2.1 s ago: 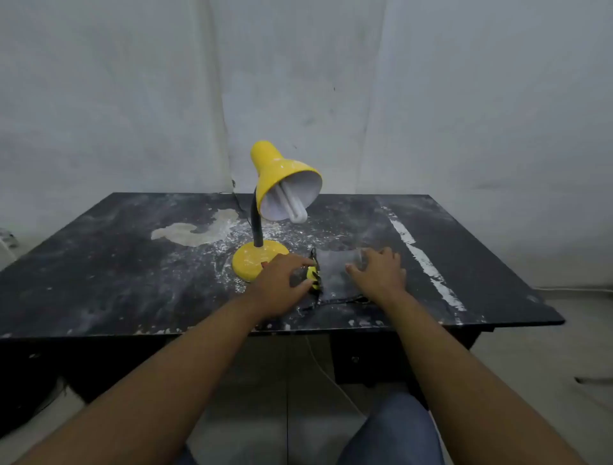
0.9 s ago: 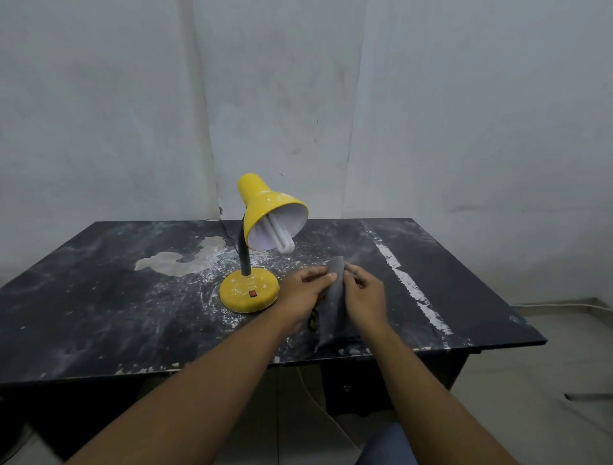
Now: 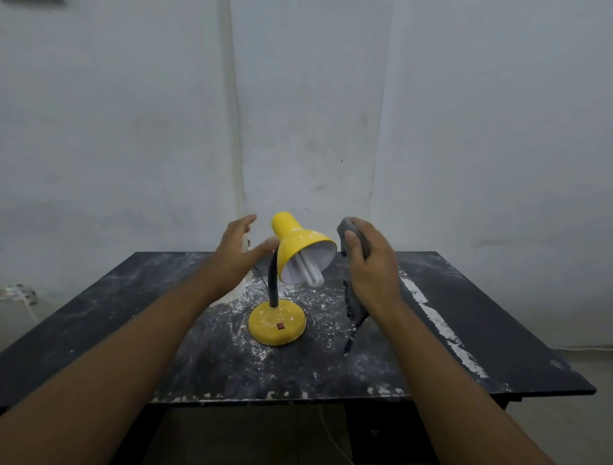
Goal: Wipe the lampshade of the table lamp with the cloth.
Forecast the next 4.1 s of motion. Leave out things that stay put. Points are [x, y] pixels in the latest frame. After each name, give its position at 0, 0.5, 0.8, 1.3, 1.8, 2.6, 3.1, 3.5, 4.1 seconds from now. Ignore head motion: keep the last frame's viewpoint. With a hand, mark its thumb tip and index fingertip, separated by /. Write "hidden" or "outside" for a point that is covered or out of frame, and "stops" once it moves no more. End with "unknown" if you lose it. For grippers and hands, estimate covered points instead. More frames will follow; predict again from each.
gray cloth with yellow and black trim: [352, 268] [352, 249] [350, 246] [337, 237] [330, 228] [316, 225] [310, 215] [336, 243] [336, 266]
left hand: [277, 234]/[257, 216] [305, 265]/[281, 212] [307, 265]/[284, 210] [306, 264]/[282, 212] [306, 263]/[282, 212] [306, 262]/[277, 209] [306, 262]/[265, 198] [305, 260]/[269, 202] [310, 259]/[270, 204]
right hand: [352, 232]/[348, 220] [339, 232]/[331, 227] [338, 231]/[330, 228] [328, 231]/[318, 226] [321, 221]/[313, 218] [304, 222]/[298, 218] [296, 210]/[292, 205] [321, 222]/[313, 226] [334, 231]/[321, 239]

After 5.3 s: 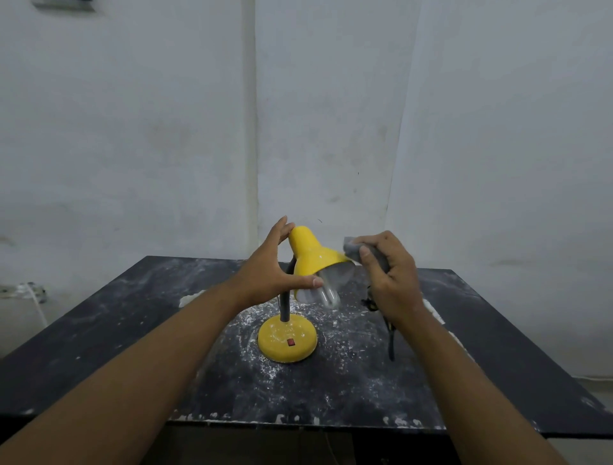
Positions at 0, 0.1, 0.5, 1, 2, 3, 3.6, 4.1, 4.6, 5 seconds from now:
gray cloth with yellow and black trim: [364, 261] [366, 249] [354, 264] [339, 258] [290, 236] [291, 242] [297, 245] [292, 246] [301, 263] [294, 263]
left hand: [324, 283]/[289, 216] [320, 289]/[296, 214] [315, 289]/[294, 216] [313, 289]/[293, 218] [279, 230]/[294, 208] [295, 232]/[299, 217] [299, 217]/[305, 232] [300, 230]/[301, 220] [309, 248]/[318, 239] [297, 255]/[309, 236]
right hand: [363, 249]/[351, 244] [363, 237]/[351, 233] [352, 255]/[340, 252] [332, 251]/[323, 249] [324, 246]/[322, 219] [307, 269]/[341, 226] [307, 273]/[337, 224] [307, 274]/[336, 227] [328, 280]/[338, 227] [337, 262]/[338, 224]

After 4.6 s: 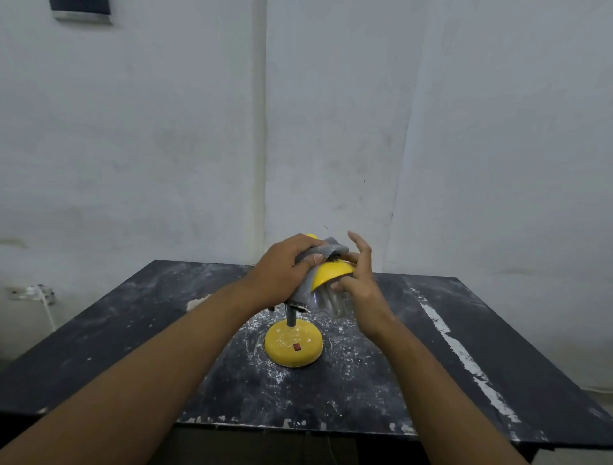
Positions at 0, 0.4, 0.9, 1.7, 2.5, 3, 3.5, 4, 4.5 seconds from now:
gray cloth with yellow and black trim: [309, 268] [303, 269] [297, 287] [279, 287] [289, 278] [309, 284] [299, 296] [312, 276] [380, 237]
left hand: [318, 255]/[326, 245] [307, 260]/[318, 243] [298, 280]/[313, 261] [278, 280]/[285, 261] [290, 247]/[299, 258] [303, 269]/[308, 252] [292, 278]/[296, 262] [309, 256]/[296, 239] [337, 269]/[304, 254]
right hand: [336, 285]/[345, 234] [345, 268]/[346, 232] [342, 255]/[323, 252] [358, 242]/[329, 240] [350, 251]/[333, 245] [351, 249]/[330, 245] [353, 249]/[334, 244] [329, 250]/[323, 233] [376, 240]/[370, 218]

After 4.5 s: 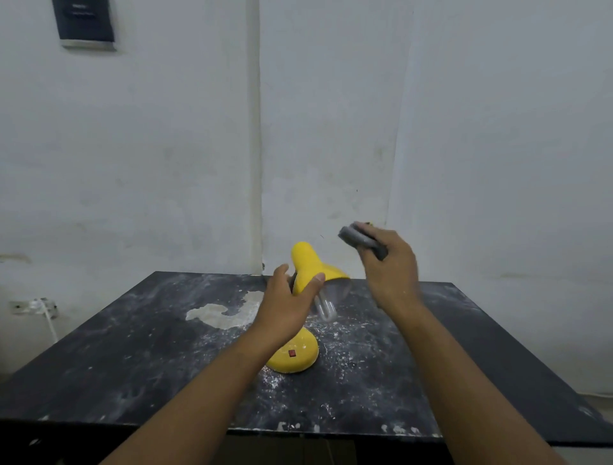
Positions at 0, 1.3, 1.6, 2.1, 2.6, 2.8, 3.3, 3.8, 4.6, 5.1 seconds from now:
gray cloth with yellow and black trim: [365, 243] [336, 298] [311, 327] [336, 286] [319, 328] [323, 322] [311, 266] [285, 281] [293, 326] [292, 328]
left hand: [324, 273]/[295, 261] [311, 270]/[310, 285] [305, 260]/[304, 289] [304, 261]/[309, 283] [305, 262]/[310, 283] [304, 262]/[308, 282] [298, 259]/[306, 265] [282, 249]/[285, 251] [277, 292]/[295, 296] [272, 285]/[298, 295]
right hand: [361, 246]/[355, 225] [348, 272]/[327, 274] [344, 291]/[311, 288] [348, 269]/[332, 253] [358, 272]/[322, 285] [357, 275]/[327, 276] [316, 269]/[313, 241] [308, 277]/[314, 221] [321, 282]/[325, 242] [323, 278]/[327, 244]

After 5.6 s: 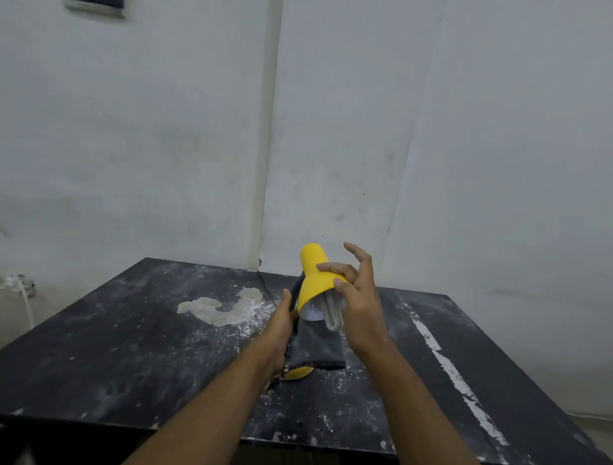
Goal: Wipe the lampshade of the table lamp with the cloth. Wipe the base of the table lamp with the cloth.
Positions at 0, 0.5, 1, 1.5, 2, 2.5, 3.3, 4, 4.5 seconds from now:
gray cloth with yellow and black trim: [312, 340] [296, 292] [318, 251] [292, 272] [284, 331] [300, 363] [325, 329] [313, 330] [312, 330]
left hand: [286, 288]/[317, 309] [294, 293]/[293, 276] [316, 247]/[330, 241] [296, 242]/[305, 242] [278, 299]/[283, 304] [299, 350]/[311, 344] [299, 369]/[282, 328] stops
right hand: [339, 283]/[342, 247] [338, 284]/[342, 249] [335, 283]/[343, 250] [338, 275]/[346, 252] [352, 305]/[355, 296] [300, 337]/[294, 325] [313, 320]/[310, 319] [308, 333]/[306, 331] [306, 331]/[302, 329]

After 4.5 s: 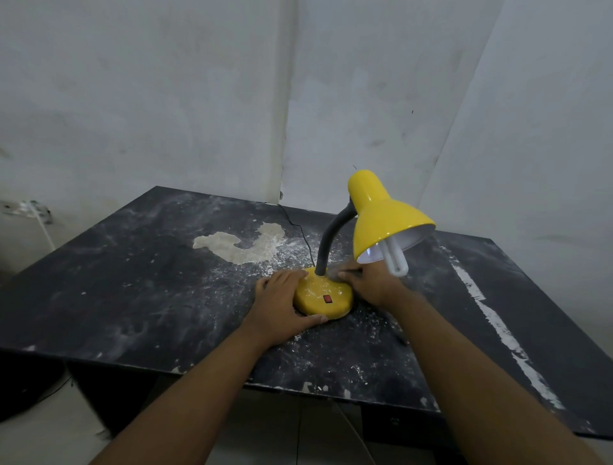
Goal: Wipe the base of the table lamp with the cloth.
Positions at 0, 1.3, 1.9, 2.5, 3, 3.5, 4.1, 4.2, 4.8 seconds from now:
gray cloth with yellow and black trim: [343, 274] [355, 295] [339, 284] [342, 286] [349, 291] [320, 298] [279, 265] [288, 267] [286, 271]
left hand: [326, 317]/[307, 271] [325, 319]/[306, 273] [324, 318]/[304, 273] [325, 319]/[304, 273] [326, 317]/[307, 274] [315, 277]/[318, 260] [291, 251]/[296, 244] [305, 254]/[309, 248] [300, 265]/[303, 261]
right hand: [336, 275]/[331, 272] [349, 290]/[344, 292] [335, 283]/[328, 283] [338, 285]/[332, 286] [344, 289]/[336, 291] [328, 282]/[337, 250] [333, 299]/[328, 287] [335, 297]/[334, 281] [334, 299]/[332, 288]

